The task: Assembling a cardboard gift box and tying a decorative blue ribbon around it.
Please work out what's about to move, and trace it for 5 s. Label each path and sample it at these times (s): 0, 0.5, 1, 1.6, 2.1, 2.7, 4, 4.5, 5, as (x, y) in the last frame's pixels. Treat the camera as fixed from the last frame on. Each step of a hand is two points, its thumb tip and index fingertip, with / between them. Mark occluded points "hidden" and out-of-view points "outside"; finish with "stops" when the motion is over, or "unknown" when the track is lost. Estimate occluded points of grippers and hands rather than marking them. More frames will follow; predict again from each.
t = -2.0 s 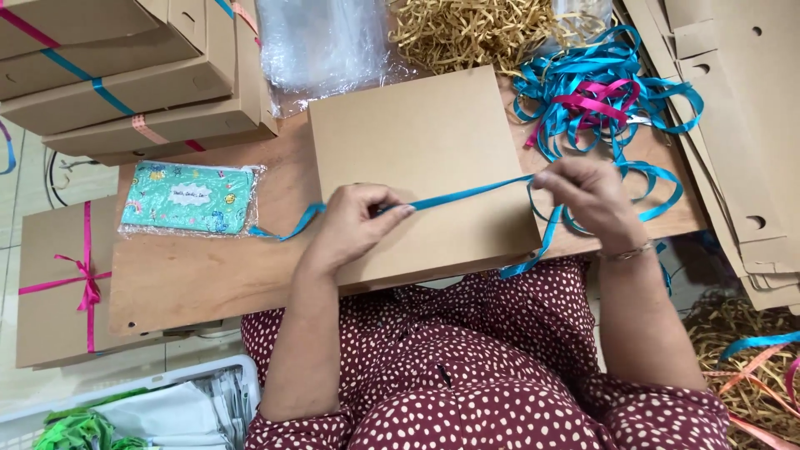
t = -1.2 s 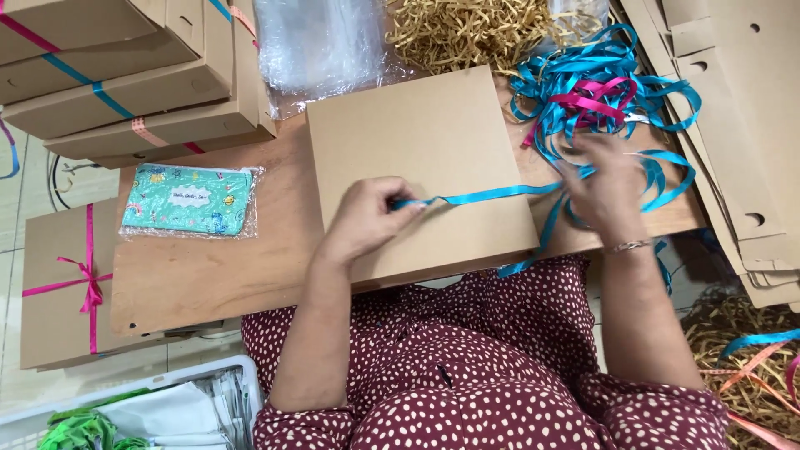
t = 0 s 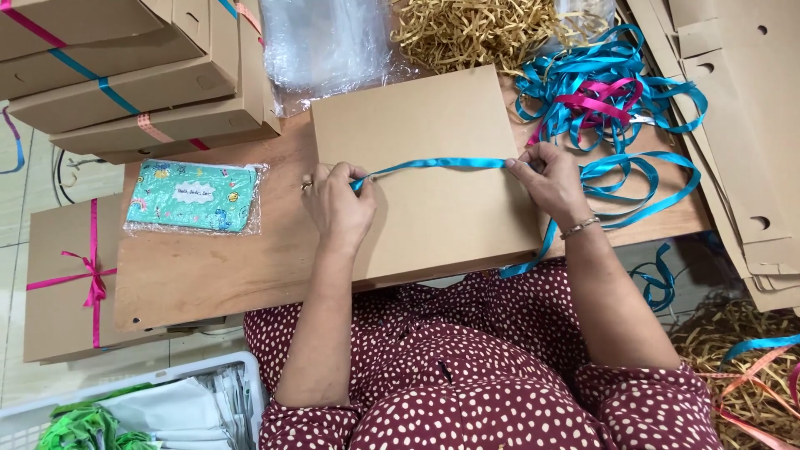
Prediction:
brown cardboard gift box: (425, 174) (423, 173) (425, 171) (424, 171) (426, 174) (429, 173) (421, 158) (411, 161) (420, 168)
long blue satin ribbon: (456, 162) (448, 166) (438, 182) (439, 170) (443, 168) (444, 168) (450, 183) (441, 196) (437, 215)
left hand: (369, 185)/(361, 180) (366, 184)/(330, 199) (365, 164)/(322, 185) (358, 163)/(321, 184) (359, 177)/(311, 181) (356, 192)/(343, 196) (328, 178)/(329, 168) (315, 185)/(315, 177) (316, 192)/(318, 173)
right hand: (509, 165)/(518, 163) (499, 164)/(524, 144) (446, 179)/(472, 126) (480, 166)/(515, 112) (478, 166)/(513, 120) (473, 166)/(501, 133) (563, 179)/(567, 196) (561, 199)/(565, 209) (601, 169)/(592, 171)

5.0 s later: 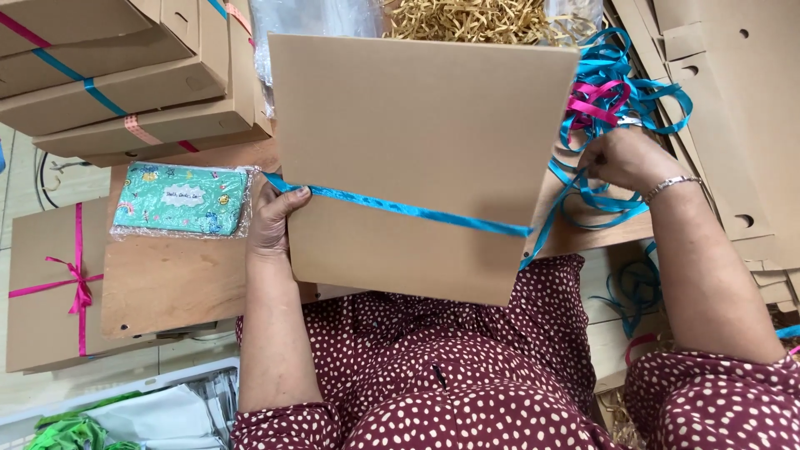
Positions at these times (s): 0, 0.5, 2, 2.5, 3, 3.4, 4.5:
brown cardboard gift box: (415, 167) (453, 179) (516, 203) (495, 213) (469, 247) (482, 185) (437, 186)
long blue satin ribbon: (431, 215) (442, 231) (488, 247) (481, 230) (479, 220) (475, 155) (442, 168)
left hand: (309, 192)/(311, 174) (324, 195)/(335, 161) (420, 218)/(428, 167) (431, 198)/(413, 149) (386, 176)/(392, 144) (408, 172)/(399, 136) (361, 184)/(343, 183)
right hand: (592, 168)/(583, 170) (589, 100)/(589, 95) unknown

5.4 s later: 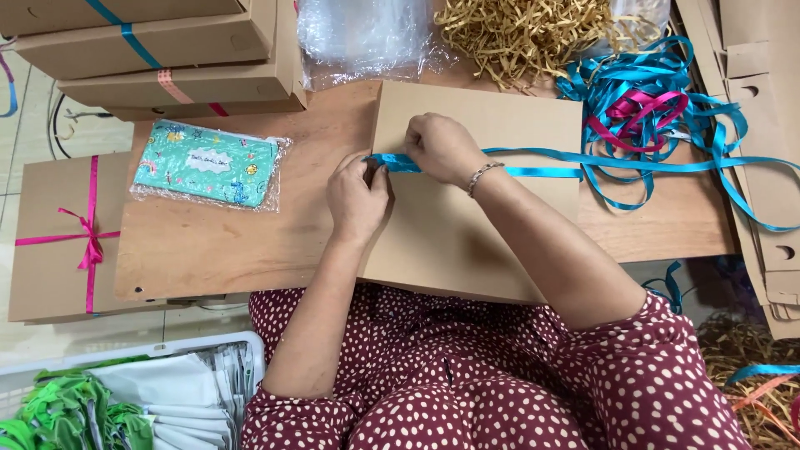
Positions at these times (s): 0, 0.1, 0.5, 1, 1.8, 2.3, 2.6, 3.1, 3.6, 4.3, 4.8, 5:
long blue satin ribbon: (525, 169) (528, 169) (527, 170) (431, 167) (453, 172) (465, 175) stops
left hand: (383, 170)/(379, 168) (382, 170)/(376, 165) (379, 176)/(372, 162) (378, 175)/(372, 164) (388, 156)/(387, 161) (452, 177)/(442, 194) (451, 182)/(426, 184) (452, 182)/(444, 185) (465, 177)/(443, 164) (457, 170)/(420, 134) (449, 168)/(411, 134) (450, 172)/(408, 143)
right hand: (408, 151)/(412, 148) (409, 157)/(412, 147) (412, 161)/(415, 153) (425, 155)/(436, 156) (482, 173)/(489, 178) (482, 174)/(488, 178) (483, 174)/(490, 178) (482, 175)/(489, 179) (482, 174)/(491, 178) (487, 169)/(493, 176) (488, 165)/(493, 176) (481, 161)/(490, 176)

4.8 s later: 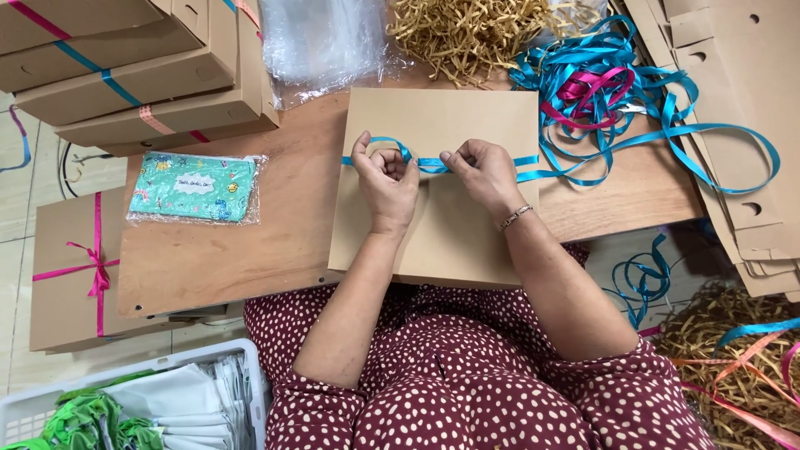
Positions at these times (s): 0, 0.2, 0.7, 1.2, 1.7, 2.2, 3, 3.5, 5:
brown cardboard gift box: (438, 186) (438, 186) (438, 186) (456, 186) stops
long blue satin ribbon: (431, 164) (429, 164) (445, 162) (467, 165) (482, 168) (482, 167) (478, 168) (476, 167) (469, 159)
left hand: (410, 163)/(369, 135) (411, 167)/(368, 144) (422, 161)/(380, 137) (439, 163)/(411, 130) (458, 167)/(415, 141) (449, 159)/(448, 155) (445, 162)/(430, 138) (446, 155)/(436, 130) (420, 150)/(412, 133)
right hand: (446, 156)/(454, 166) (437, 152)/(448, 166) (461, 147)/(470, 161) (497, 162)/(510, 170) (514, 165)/(525, 171) (513, 171)/(525, 181) (515, 175)/(534, 187) (518, 195)/(532, 207) (505, 171)/(516, 180)

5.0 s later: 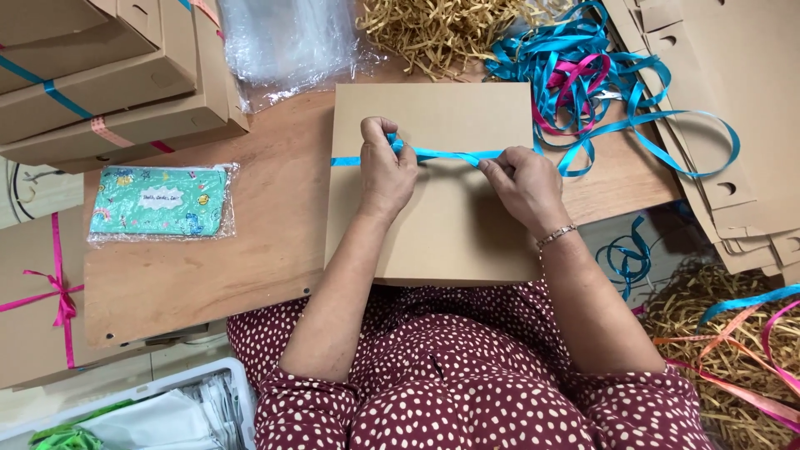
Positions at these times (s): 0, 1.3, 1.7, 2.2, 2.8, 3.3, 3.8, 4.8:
left hand: (399, 148)/(390, 131) (429, 144)/(423, 139) (435, 172)/(429, 169) (432, 169)/(428, 169) (426, 162)/(424, 164) (424, 158)/(421, 157) stops
right hand: (487, 165)/(499, 174) (481, 168)/(492, 176) (482, 168)/(493, 176) (482, 167)/(495, 177) (487, 178)/(497, 184) (485, 189)/(497, 192) (471, 252)/(474, 258) (486, 282)/(489, 288)

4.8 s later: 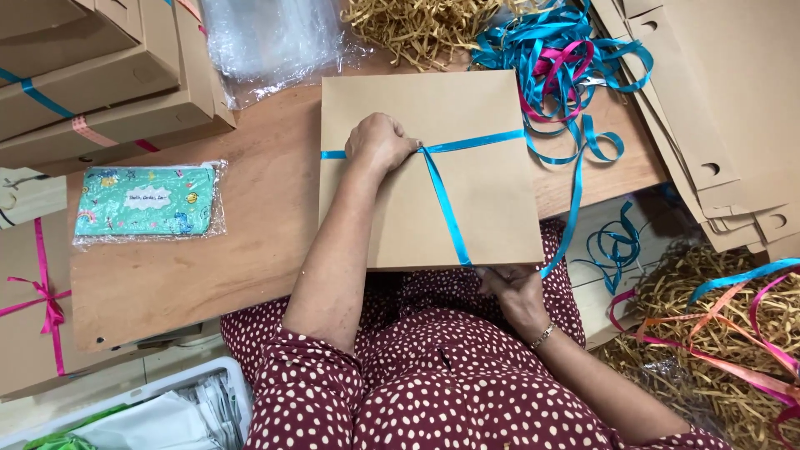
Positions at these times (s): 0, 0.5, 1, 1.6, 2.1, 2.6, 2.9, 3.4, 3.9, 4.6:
brown cardboard gift box: (425, 170) (415, 171) (405, 169) (400, 163) (398, 159) (394, 155) (392, 170) (377, 184) (372, 202) (368, 213)
long blue satin ribbon: (429, 154) (412, 160) (406, 157) (402, 156) (399, 151) (387, 143) (378, 154) (371, 166) (366, 174) (364, 200)
left hand: (411, 146)/(408, 151) (397, 153)/(392, 156) (390, 151)/(385, 153) (391, 151)/(386, 153) (386, 147)/(381, 149) (378, 138)/(369, 138) (374, 151)/(363, 144) (371, 158)/(362, 146) (367, 170)/(356, 153) (360, 182)/(346, 167)
right hand: (476, 272)/(479, 278) (494, 247)/(499, 237) (509, 186)/(513, 182) (503, 153)/(490, 137) (509, 135)/(497, 131) (496, 125)/(511, 138) (480, 138)/(490, 146) (482, 164)/(502, 163) (473, 177)/(494, 179) (463, 106)/(452, 113)

